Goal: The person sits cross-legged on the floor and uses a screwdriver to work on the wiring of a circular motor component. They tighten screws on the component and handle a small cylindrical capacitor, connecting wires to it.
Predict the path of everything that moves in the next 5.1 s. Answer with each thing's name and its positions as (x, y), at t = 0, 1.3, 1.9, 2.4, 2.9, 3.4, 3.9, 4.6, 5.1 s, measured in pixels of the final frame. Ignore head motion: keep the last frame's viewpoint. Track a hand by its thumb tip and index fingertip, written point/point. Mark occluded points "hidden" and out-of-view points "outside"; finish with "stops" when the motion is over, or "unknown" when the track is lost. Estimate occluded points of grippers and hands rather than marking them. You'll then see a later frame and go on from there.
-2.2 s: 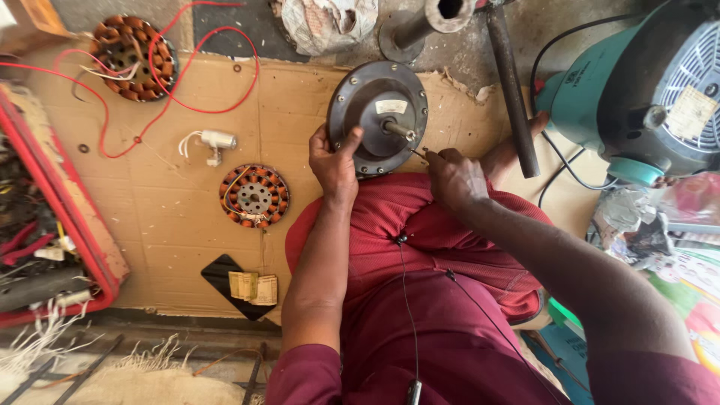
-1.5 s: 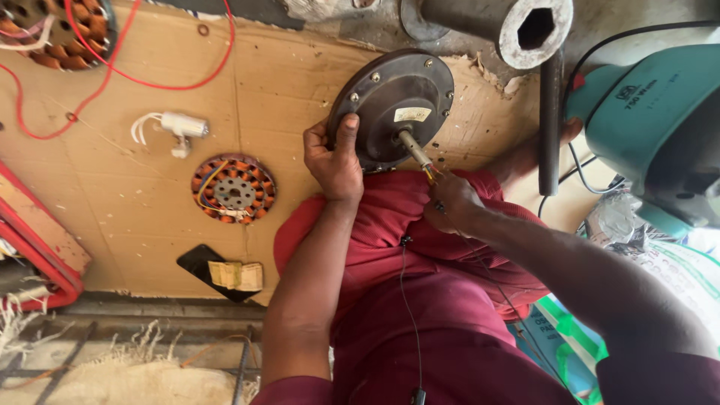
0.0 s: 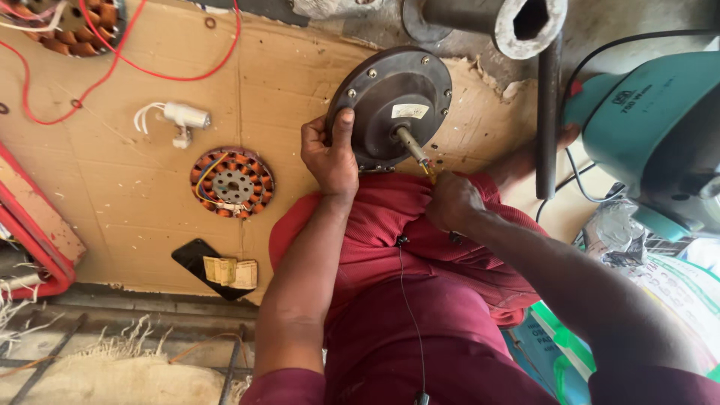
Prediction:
round dark fan motor with shaft: (390, 109) (374, 124) (372, 123) (388, 127) (383, 107) (382, 116) (374, 128) stops
yellow-handled screwdriver: (432, 175) (455, 204) (442, 182) (433, 170) (434, 178) (431, 165) (450, 183) (432, 187) (432, 182)
left hand: (345, 115)/(336, 119) (336, 141)/(332, 133) (346, 135)/(322, 116) (354, 130)/(349, 113) (345, 119)/(339, 109) (340, 124)/(336, 115) (341, 146)/(333, 137) (349, 136)/(326, 113) (347, 134)/(329, 114)
right hand: (421, 201)/(442, 190) (465, 211)/(451, 200) (445, 188)/(448, 174) (436, 186)/(432, 170) (431, 167)/(433, 162) (439, 163)/(436, 169) (452, 193)/(455, 178) (436, 191)/(436, 180) (437, 188)/(436, 177)

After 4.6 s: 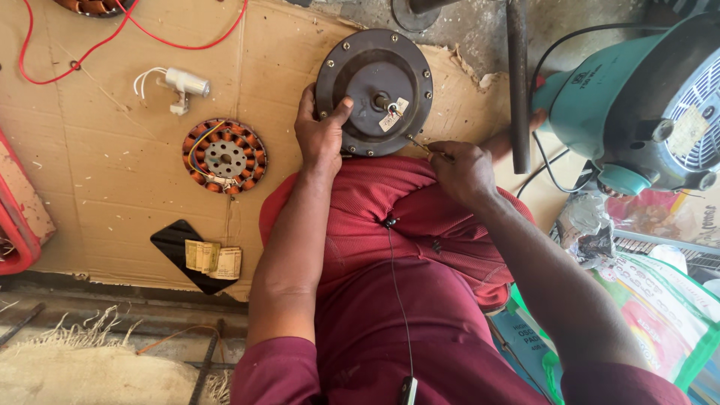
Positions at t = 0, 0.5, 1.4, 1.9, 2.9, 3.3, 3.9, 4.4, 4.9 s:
round dark fan motor with shaft: (374, 92) (377, 92) (380, 92) (413, 123) (454, 110) (450, 116) (401, 137) (411, 138) (410, 131)
yellow-handled screwdriver: (429, 151) (428, 148) (419, 156) (480, 137) hidden hidden (479, 91) (479, 91) (458, 75)
left hand: (351, 101)/(329, 80) (349, 98)/(332, 81) (343, 99)/(328, 95) (390, 130)/(370, 126) (483, 142)/(452, 148) (471, 147)/(445, 151) (403, 157)/(397, 163) (440, 74)/(429, 68) (426, 73)/(419, 69)
right hand: (433, 154)/(431, 146) (433, 153)/(431, 145) (421, 165)/(423, 164) (470, 135)/(467, 141) (507, 66)/(491, 58) (482, 88)/(479, 59) (407, 99)/(407, 81) (430, 101)/(434, 62) (435, 89)/(440, 87)

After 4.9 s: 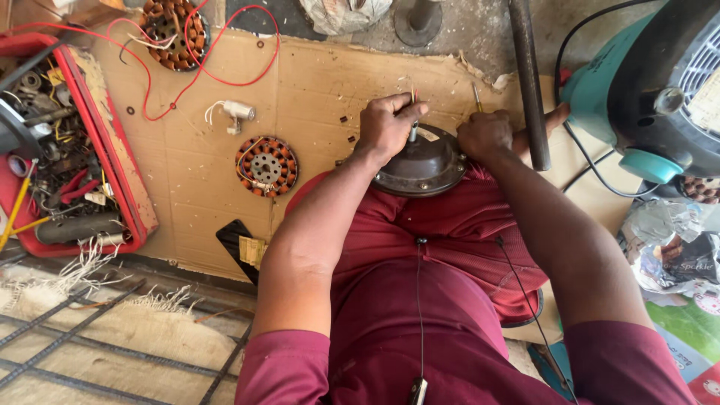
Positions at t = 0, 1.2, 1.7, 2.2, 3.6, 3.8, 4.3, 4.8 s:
yellow-handled screwdriver: (479, 107) (442, 154) (433, 146) (445, 140) stops
right hand: (462, 123)/(470, 120) (436, 160)/(434, 142) (433, 156)/(436, 140) (445, 145)/(445, 133) (442, 149)/(440, 137) (441, 153)/(441, 143) (441, 147)/(441, 140) (436, 151)/(437, 141)

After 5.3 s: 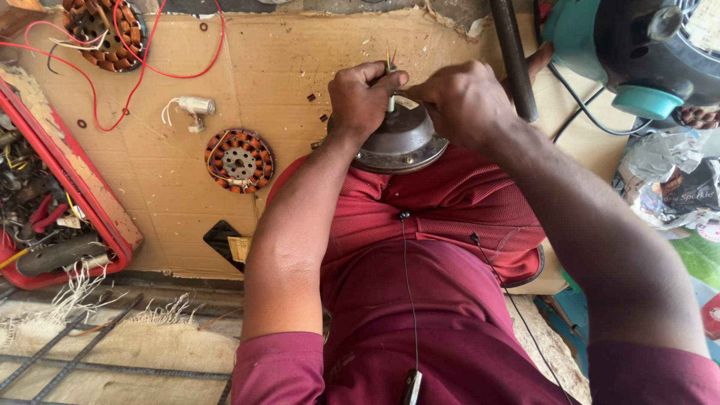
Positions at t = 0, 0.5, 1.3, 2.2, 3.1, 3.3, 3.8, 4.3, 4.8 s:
round dark fan motor with shaft: (394, 135) (396, 138) (397, 137) (399, 137) (396, 130) (394, 110) (391, 105) (388, 106) (383, 113)
yellow-handled screwdriver: (411, 94) (423, 104) (422, 103) (431, 103) (422, 106) (426, 105) (424, 127) (420, 131) (412, 103)
left hand: (405, 75)/(399, 74) (405, 77)/(400, 74) (406, 77)/(401, 80) (405, 79)/(402, 79) (402, 82)/(395, 79) (408, 84)/(399, 63) (392, 87)/(397, 63) (387, 85)/(395, 65) (386, 86)/(391, 71)
right hand: (423, 101)/(408, 94) (427, 103)/(414, 95) (427, 107)/(419, 97) (430, 110)/(416, 90) (428, 114)/(423, 98) (424, 112)/(424, 88) (418, 113)/(407, 110) (407, 108)/(397, 114) (413, 117)/(409, 100)

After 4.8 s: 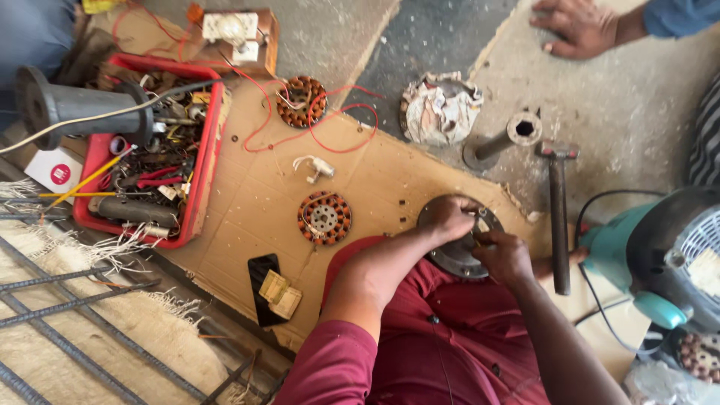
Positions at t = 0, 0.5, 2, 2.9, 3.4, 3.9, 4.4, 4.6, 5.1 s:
yellow-handled screwdriver: (480, 240) (483, 242) (495, 244) (477, 264) (473, 276) (475, 276) (500, 284) (498, 271) (483, 240)
left hand: (471, 219)/(477, 212) (469, 231)/(460, 219) (459, 242)/(463, 243) (523, 404)/(549, 398) (516, 211)/(510, 207) (486, 215)/(488, 197) (477, 225)/(480, 197) (473, 229)/(478, 198) (469, 229)/(477, 198)
right hand: (478, 250)/(478, 237) (476, 250)/(477, 236) (473, 215)/(477, 222) (469, 236)/(469, 241) (472, 245)/(472, 243) (466, 254)/(466, 249) (486, 264)/(490, 262) (496, 258)/(500, 245) (480, 250)/(485, 231)

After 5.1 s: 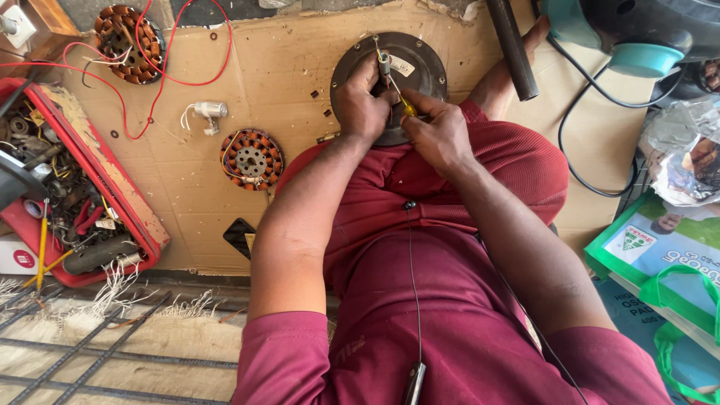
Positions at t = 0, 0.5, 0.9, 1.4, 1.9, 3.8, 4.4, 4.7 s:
yellow-handled screwdriver: (406, 105) (403, 107) (400, 106) (412, 101) (409, 96) (417, 105) (414, 103) (417, 88)
left hand: (395, 93)/(382, 50) (390, 91)/(382, 53) (388, 89)/(383, 54) (389, 84)/(387, 56) (389, 79)/(385, 50) (393, 60)/(384, 50) (395, 69)/(385, 61) (396, 61)/(383, 46)
right hand: (407, 120)/(404, 91) (402, 116)/(399, 93) (403, 112)/(397, 95) (417, 101)/(408, 92) (413, 101)/(410, 86) (411, 106)/(412, 101) (412, 107)/(408, 98) (425, 99)/(422, 86)

